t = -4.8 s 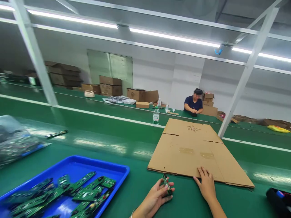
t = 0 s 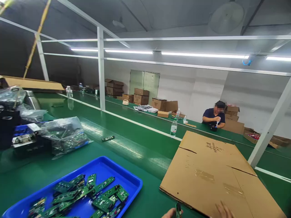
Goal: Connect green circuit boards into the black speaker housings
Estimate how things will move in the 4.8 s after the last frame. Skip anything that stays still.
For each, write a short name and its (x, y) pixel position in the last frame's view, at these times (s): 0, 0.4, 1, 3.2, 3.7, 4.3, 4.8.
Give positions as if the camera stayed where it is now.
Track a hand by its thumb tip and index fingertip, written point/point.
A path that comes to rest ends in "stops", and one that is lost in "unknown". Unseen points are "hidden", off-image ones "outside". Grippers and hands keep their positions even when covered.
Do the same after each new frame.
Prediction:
green circuit board: hidden (184, 217) (124, 198) hidden hidden (190, 168) (183, 167)

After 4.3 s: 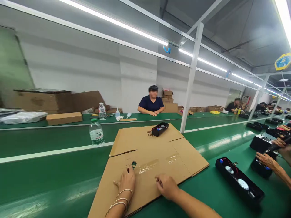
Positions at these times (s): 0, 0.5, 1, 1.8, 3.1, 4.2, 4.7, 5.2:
green circuit board: (132, 167) (125, 171) (128, 169) (127, 168) (113, 178) outside outside outside
black speaker housing: (160, 129) (160, 129) (155, 129) (156, 132) outside outside stops
left hand: (126, 176)/(130, 167) (119, 179)/(124, 169) (121, 181)/(125, 168) (120, 179)/(126, 167) (119, 177)/(111, 173) outside outside outside
right hand: (158, 185)/(154, 179) (159, 142)/(159, 138) (157, 138)/(156, 132) (151, 141)/(152, 139) outside outside outside outside

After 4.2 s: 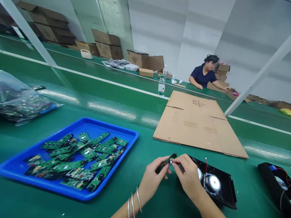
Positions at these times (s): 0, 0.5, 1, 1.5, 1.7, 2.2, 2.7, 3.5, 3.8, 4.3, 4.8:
green circuit board: (166, 163) (167, 162) (165, 164) (166, 168) (167, 168) (167, 170) (182, 181) (199, 174) (200, 176) stops
left hand: (169, 164)/(172, 158) (171, 167)/(173, 156) (169, 165)/(169, 162) (166, 168)/(170, 165) (168, 171)/(172, 164) (172, 172)/(173, 167) (186, 186)/(185, 177) (201, 174)/(201, 171) (203, 177)/(203, 173) (202, 179)/(206, 177) (202, 177)/(207, 178)
right hand: (175, 163)/(171, 164) (176, 162)/(173, 164) (174, 163)/(172, 168) (173, 165)/(169, 169) (172, 166)/(169, 169) (171, 167)/(168, 170) (205, 192)/(204, 194) (209, 182)/(206, 183) (206, 184)/(204, 187) (204, 183)/(203, 186) (204, 180)/(201, 175)

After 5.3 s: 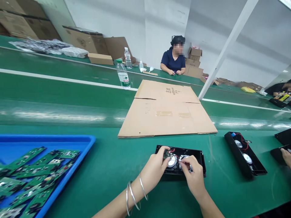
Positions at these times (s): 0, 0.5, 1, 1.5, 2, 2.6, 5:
green circuit board: (167, 155) (173, 160) (173, 161) (174, 162) (171, 159) hidden hidden
black speaker housing: (180, 162) (180, 162) (180, 162) (180, 162) (178, 164) (228, 160) (230, 163)
left hand: (169, 157)/(171, 150) (173, 161)/(175, 157) (171, 162)/(178, 160) (171, 162)/(179, 160) (172, 159)/(171, 148) (159, 147)/(158, 139) unknown
right hand: (181, 162)/(180, 164) (180, 162)/(178, 167) (178, 164)/(177, 165) (178, 164)/(176, 159) (184, 184)/(185, 153) (222, 165)/(237, 161) (167, 140)/(168, 134)

